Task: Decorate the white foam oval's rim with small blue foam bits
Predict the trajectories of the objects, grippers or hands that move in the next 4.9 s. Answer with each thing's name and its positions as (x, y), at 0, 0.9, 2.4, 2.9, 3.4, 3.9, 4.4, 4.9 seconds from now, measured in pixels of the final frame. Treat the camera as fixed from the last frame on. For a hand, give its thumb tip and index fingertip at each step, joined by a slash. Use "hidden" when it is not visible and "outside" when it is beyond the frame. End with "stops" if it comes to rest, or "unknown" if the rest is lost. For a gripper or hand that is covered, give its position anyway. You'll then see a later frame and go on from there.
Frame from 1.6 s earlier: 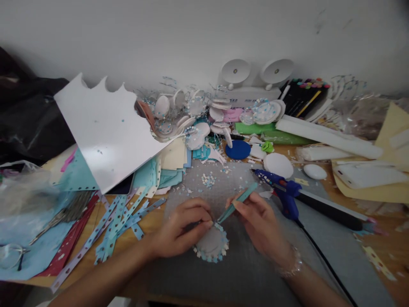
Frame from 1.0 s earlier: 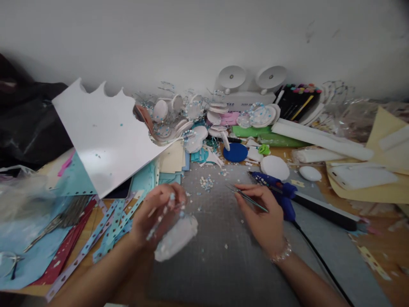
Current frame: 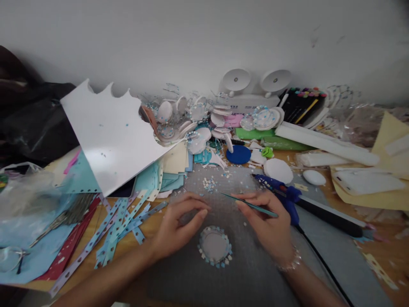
teal tweezers: (252, 206) (245, 215) (244, 220) (259, 211) (240, 228) (216, 249) (196, 241) (186, 236)
tiny pale foam bit: hidden (211, 211) (209, 219) (220, 207) (212, 205) (202, 203) (192, 200) (198, 199)
left hand: (205, 212)/(212, 212) (208, 216)/(211, 220) (208, 219)/(211, 225) (209, 232)/(215, 226) (209, 231)/(214, 233) (207, 229)/(212, 239) (200, 221)/(188, 236) (196, 213)/(189, 229)
right hand: (238, 205)/(248, 208) (238, 216)/(249, 218) (233, 221)/(247, 222) (249, 211)/(260, 213) unknown

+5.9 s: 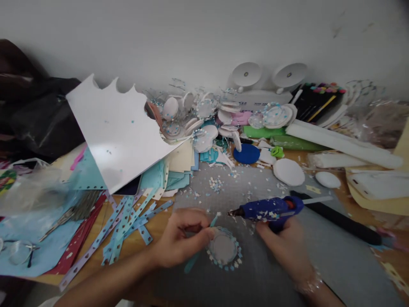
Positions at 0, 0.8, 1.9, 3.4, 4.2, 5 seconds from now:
teal tweezers: (201, 245) (203, 246) (199, 246) (268, 206) (256, 214) (256, 214)
blue hot glue gun: (270, 210) (267, 212) (284, 185) (292, 189) stops
tiny pale foam bit: (219, 214) (221, 215) (215, 212) (235, 219) (229, 236) (228, 235)
left hand: (215, 229)/(200, 245) (216, 232)/(201, 247) (217, 228)/(200, 244) (222, 234)/(214, 246) (221, 231)/(206, 245) (221, 230)/(205, 245)
right hand: (258, 217)/(261, 223) (256, 217)/(258, 223) (279, 195)/(283, 192) (257, 208)/(259, 210) (245, 218)/(246, 221) (246, 219)/(246, 221)

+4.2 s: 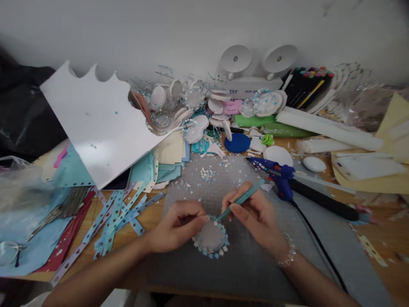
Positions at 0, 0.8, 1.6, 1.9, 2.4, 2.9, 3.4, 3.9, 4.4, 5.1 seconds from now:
white foam oval with decorated rim: (211, 236) (211, 237) (210, 238) (209, 237) (215, 244) stops
teal tweezers: (242, 200) (242, 199) (240, 199) (239, 201) (268, 184) (239, 197) (234, 206) (236, 218) (237, 219) (247, 211)
left hand: (209, 218)/(194, 233) (209, 217)/(194, 233) (209, 218)/(194, 234) (209, 218)/(194, 233) (215, 227)/(204, 242) (204, 207)/(204, 201) (205, 212)/(198, 214) (200, 221)/(197, 220) (202, 226)/(197, 225) (192, 211)/(187, 217)
right hand: (231, 204)/(233, 207) (232, 205)/(232, 207) (232, 205)/(232, 206) (230, 207)/(231, 207) (249, 185)/(250, 179) (230, 204)/(230, 196) (223, 217)/(225, 209) (224, 229)/(226, 221) (227, 232)/(231, 223) (239, 217)/(243, 209)

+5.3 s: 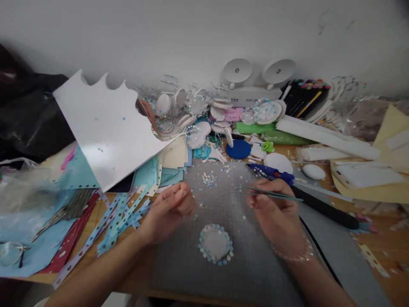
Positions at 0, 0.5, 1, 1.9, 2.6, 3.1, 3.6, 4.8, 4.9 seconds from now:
white foam oval with decorated rim: (216, 244) (216, 244) (213, 255) stops
teal tweezers: (273, 194) (232, 207) (233, 215) (224, 201) (244, 207) (239, 211) (237, 208) (235, 207) (234, 207)
tiny pale foam bit: hidden hidden hidden hidden (208, 196) (204, 202) (205, 206) stops
left hand: (186, 191)/(183, 205) (185, 182)/(185, 200) (175, 171)/(174, 178) (177, 179)/(176, 200) (192, 194)/(195, 206) (203, 207)/(207, 206) (204, 209)/(206, 211) (207, 208)/(205, 215) (207, 209)/(205, 216)
right hand: (258, 197)/(262, 194) (231, 206)/(227, 209) (234, 215)/(229, 214) (213, 199)/(218, 203) (234, 207)/(247, 212) (229, 212)/(242, 217) (230, 209)/(241, 211) (231, 204)/(242, 209) (231, 204)/(242, 208)

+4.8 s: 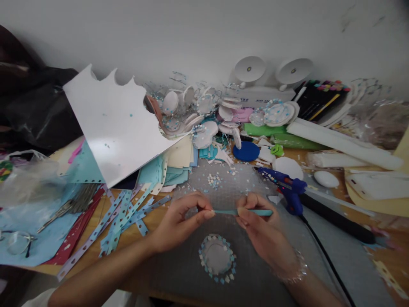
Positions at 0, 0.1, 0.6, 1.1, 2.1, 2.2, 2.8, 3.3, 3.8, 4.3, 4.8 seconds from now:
teal tweezers: (243, 212) (242, 212) (243, 213) (245, 214) (248, 216) (249, 217) (247, 218) (248, 210) (250, 202) (259, 218) (200, 232)
tiny pale foam bit: (212, 212) (213, 212) (213, 213) (213, 213) (213, 210) (212, 211) (212, 215) (222, 209) (227, 198) hidden hidden
left hand: (214, 212)/(211, 218) (214, 212)/(211, 219) (213, 214)/(210, 220) (213, 216)/(212, 219) (211, 212)/(211, 215) (211, 214)/(210, 218) (211, 217)/(212, 221) (210, 211)/(212, 217) (204, 203)/(207, 213) (212, 218)/(216, 216) (200, 200)/(196, 215)
right hand: (239, 209)/(250, 215) (240, 209)/(250, 214) (240, 210)/(251, 215) (240, 211)/(253, 216) (241, 216)/(252, 218) (241, 217)/(253, 219) (241, 216)/(253, 219) (249, 207)/(258, 215) (249, 199)/(258, 207) (242, 211)/(255, 218) (211, 238)/(192, 228)

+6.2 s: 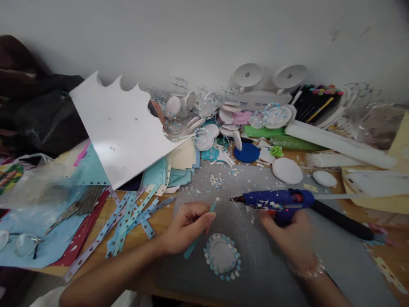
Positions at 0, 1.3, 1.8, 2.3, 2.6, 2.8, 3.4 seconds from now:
white foam oval with decorated rim: (222, 256) (222, 256) (222, 256) (222, 256) (222, 256) (222, 256) (219, 248)
teal tweezers: (201, 230) (203, 236) (203, 233) (206, 234) (210, 236) (274, 205) (256, 212)
blue hot glue gun: (276, 202) (275, 201) (282, 190) (286, 191) stops
tiny pale foam bit: (218, 199) (222, 205) hidden hidden hidden hidden (230, 229)
left hand: (217, 213)/(203, 235) (221, 220)/(202, 240) (210, 208)/(210, 233) (207, 203)/(208, 225) (209, 203)/(199, 226) (220, 223)/(211, 243) (223, 230)/(211, 240)
right hand: (262, 210)/(272, 216) (260, 205)/(267, 200) (279, 201)/(289, 193) (225, 240)/(215, 222) (216, 227)/(203, 222) (254, 201)/(253, 199) (252, 208)/(252, 211)

